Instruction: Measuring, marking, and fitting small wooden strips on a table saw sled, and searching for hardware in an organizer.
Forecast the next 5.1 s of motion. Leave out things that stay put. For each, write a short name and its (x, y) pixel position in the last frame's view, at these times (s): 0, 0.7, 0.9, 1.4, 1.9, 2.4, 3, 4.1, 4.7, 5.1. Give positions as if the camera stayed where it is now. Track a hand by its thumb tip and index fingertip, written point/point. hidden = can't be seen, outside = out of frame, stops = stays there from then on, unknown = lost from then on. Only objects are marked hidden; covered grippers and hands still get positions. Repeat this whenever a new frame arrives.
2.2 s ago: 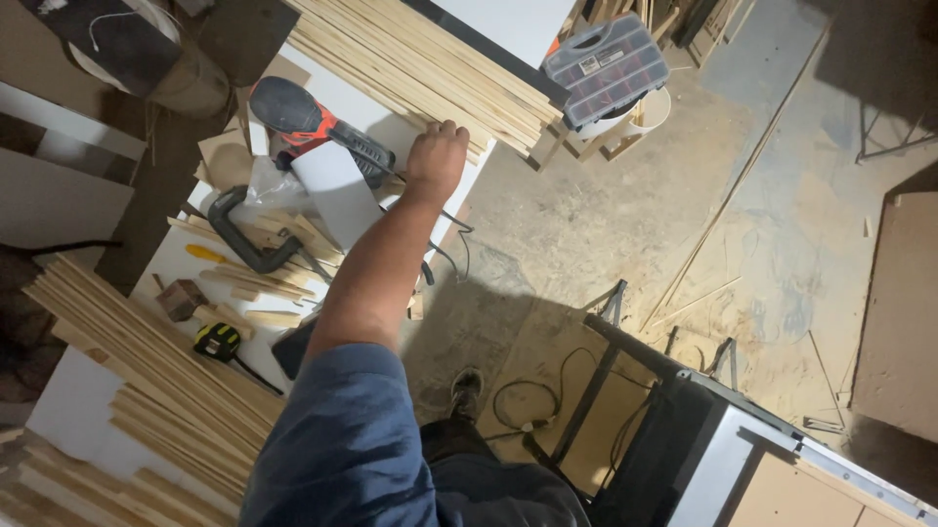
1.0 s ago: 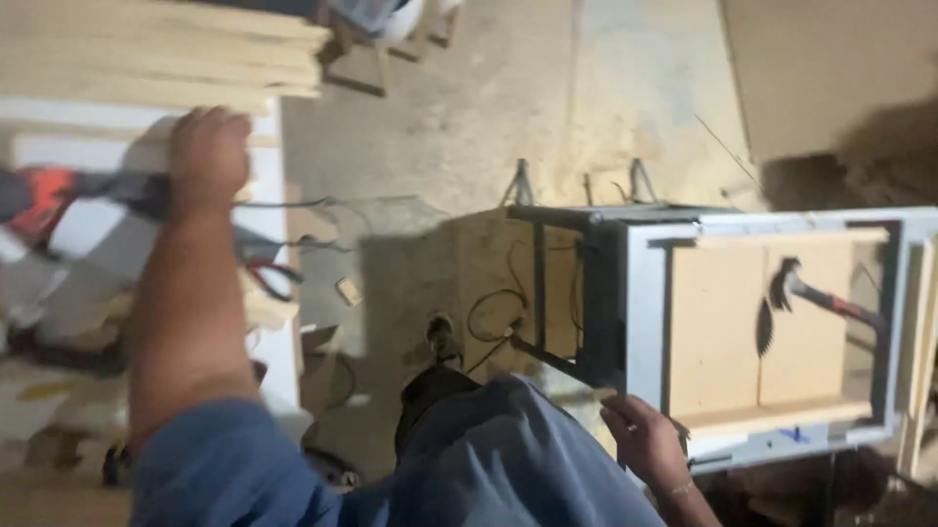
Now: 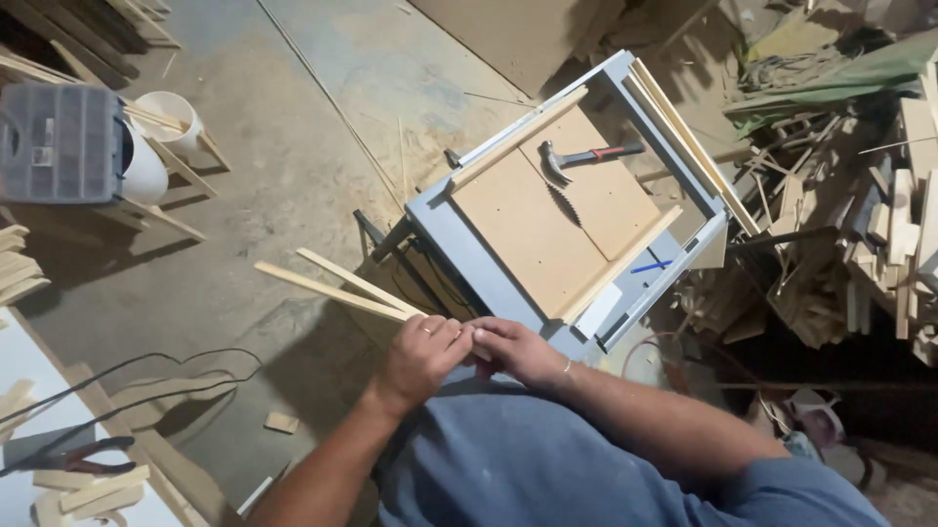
thin wooden strip: (359, 302) (508, 287) (549, 292) (492, 303) (444, 383) (431, 409) (437, 384) (379, 346) (379, 335) (372, 331)
thin wooden strip: (384, 297) (530, 293) (569, 298) (770, 360) (834, 500) outside outside (768, 436) (728, 414) (722, 412)
left hand: (470, 338)/(473, 330) (547, 288)/(536, 287) (558, 290)/(549, 286) (499, 298)/(509, 288) (436, 371)/(451, 357) (423, 390)/(442, 382) (432, 365)/(450, 359) (376, 341)/(389, 338) (355, 343)/(391, 335) (344, 339)/(383, 329)
right hand: (473, 332)/(460, 332) (624, 320)/(609, 302) (663, 323)/(650, 298) (801, 420)/(805, 418) outside outside outside (763, 444)/(780, 443) (725, 418)/(744, 420) (720, 417)/(734, 415)

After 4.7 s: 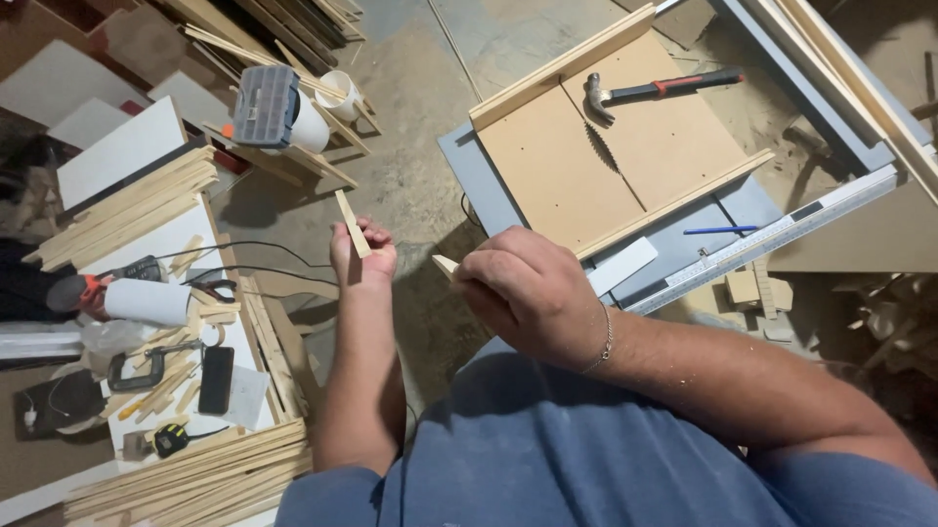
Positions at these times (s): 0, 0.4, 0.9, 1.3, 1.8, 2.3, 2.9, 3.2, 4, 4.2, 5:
thin wooden strip: (352, 224) (350, 220) (365, 180) (523, 225) (544, 194) (545, 188) stops
thin wooden strip: (447, 266) (444, 264) (636, 162) (907, 219) (873, 93) (761, 79) (744, 112) (690, 145) (676, 158) stops
left hand: (334, 227)/(356, 224) (329, 223)/(355, 219) (386, 213)/(391, 218) (509, 224)/(515, 220) (523, 195)/(531, 183) (593, 206)/(540, 183) (592, 208)/(550, 177) (593, 210)/(543, 178) (598, 206)/(543, 178) stops
right hand: (461, 279)/(455, 272) (453, 275)/(449, 266) (734, 118)/(744, 120) outside (872, 66)/(856, 75) (743, 77)/(730, 76) (733, 139)/(725, 138) (702, 155)/(705, 147) (672, 161)/(669, 152) (664, 157)/(659, 153) (660, 156)/(662, 154)

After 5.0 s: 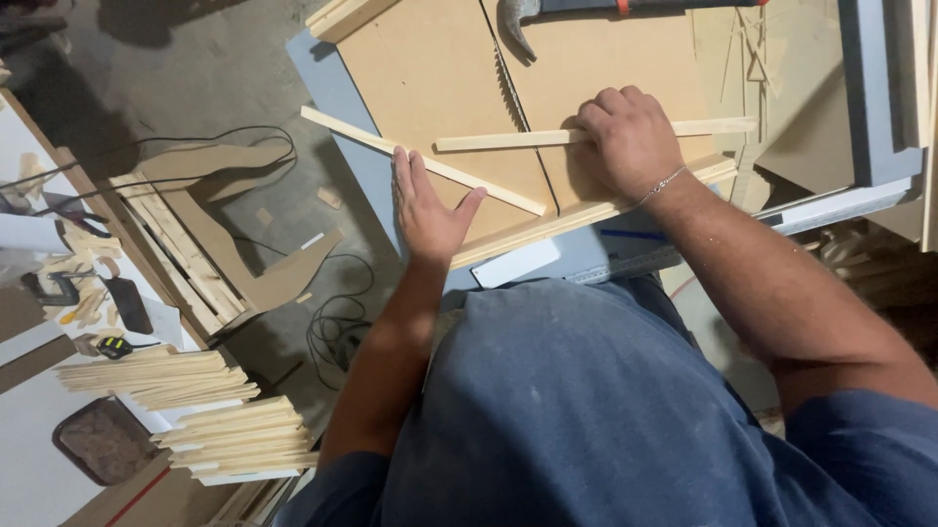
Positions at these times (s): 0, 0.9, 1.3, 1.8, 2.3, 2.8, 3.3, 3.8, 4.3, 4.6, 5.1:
left hand: (482, 188)/(413, 152) (482, 188)/(418, 148) (482, 188)/(418, 149) (482, 189)/(417, 148) (482, 189)/(417, 149) (482, 189)/(418, 149) (483, 189)/(419, 149) (484, 197)/(418, 157) (484, 197)/(421, 158) (483, 198)/(448, 182) (489, 195)/(479, 200)
right hand: (579, 129)/(584, 124) (585, 129)/(589, 124) (584, 131)/(590, 125) (588, 131)/(591, 125) (588, 134)/(590, 125) (582, 133)/(589, 126) (588, 131)/(589, 124) (601, 143)/(595, 123) (596, 344)/(594, 315) outside outside

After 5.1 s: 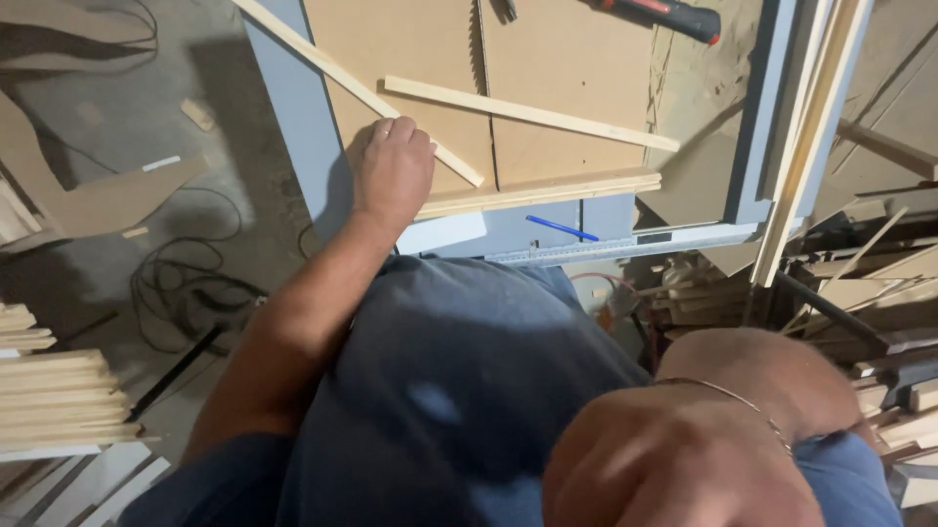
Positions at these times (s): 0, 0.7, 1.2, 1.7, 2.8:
thin wooden strip: (359, 91) (346, 73) stops
left hand: (432, 149)/(420, 151) (445, 156)/(430, 145) (481, 176)/(478, 160) (456, 248)/(458, 249) outside
right hand: outside (571, 393)/(562, 395) (561, 223)/(546, 233) (483, 231)/(494, 249) outside

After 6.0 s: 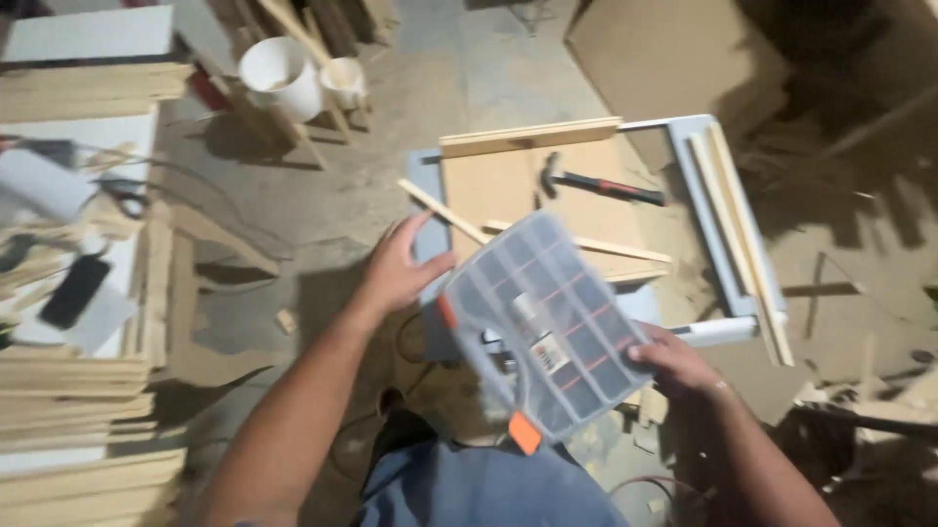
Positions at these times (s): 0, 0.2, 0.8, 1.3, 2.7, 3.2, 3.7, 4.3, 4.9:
plastic hardware organizer with clear lid: (542, 325) (547, 376) (550, 335) (585, 265) (560, 249) (567, 226) (561, 235) (569, 234) (569, 238)
left hand: (456, 263)/(434, 227) (446, 324)/(447, 317) (449, 326)/(456, 343) (502, 301)/(503, 296) (470, 181)/(469, 179) (475, 214)/(475, 209) (492, 239)/(491, 243) (514, 254)/(497, 251) (520, 248)/(491, 256)
right hand: (621, 358)/(607, 341) (632, 382)/(613, 363) (631, 314)/(628, 290) (638, 276)/(647, 254) (639, 266)/(635, 262) (636, 252)/(632, 253) stops

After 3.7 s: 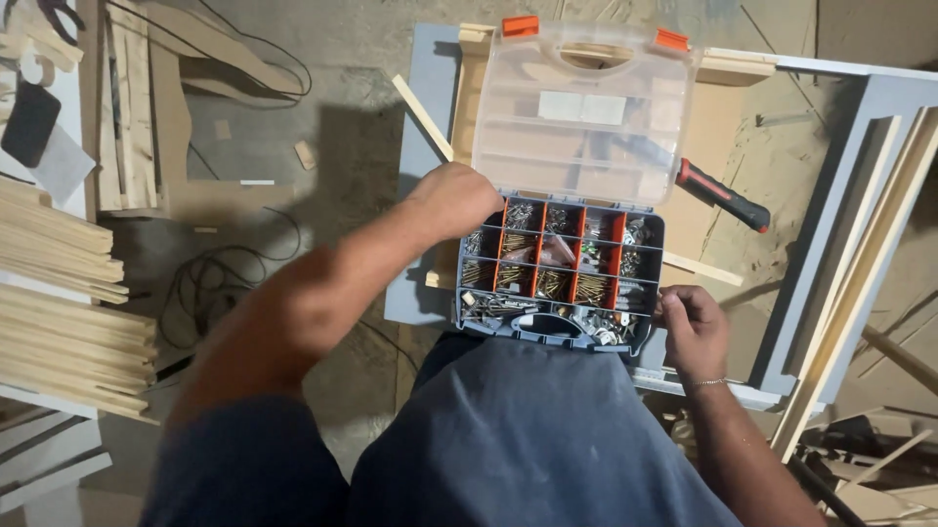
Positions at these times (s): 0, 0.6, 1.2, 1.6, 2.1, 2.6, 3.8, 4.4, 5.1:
plastic hardware organizer with clear lid: (558, 268) (566, 271) (565, 275) (564, 277) (556, 278) (577, 262) stops
left hand: (485, 213)/(484, 215) (497, 257)/(485, 233) (510, 247)/(477, 235) (493, 220)/(490, 226) (450, 203)/(465, 212) (477, 207)/(497, 221) (584, 311)/(590, 305) (583, 314)/(585, 310) (576, 307)/(571, 302)
right hand: (669, 294)/(662, 294) (659, 294)/(659, 293) (662, 293)/(661, 292) (663, 292)/(662, 292) (667, 287)/(662, 292) (700, 286)/(687, 284) (704, 302)/(588, 243) (693, 302)/(581, 247) (694, 296)/(580, 250)

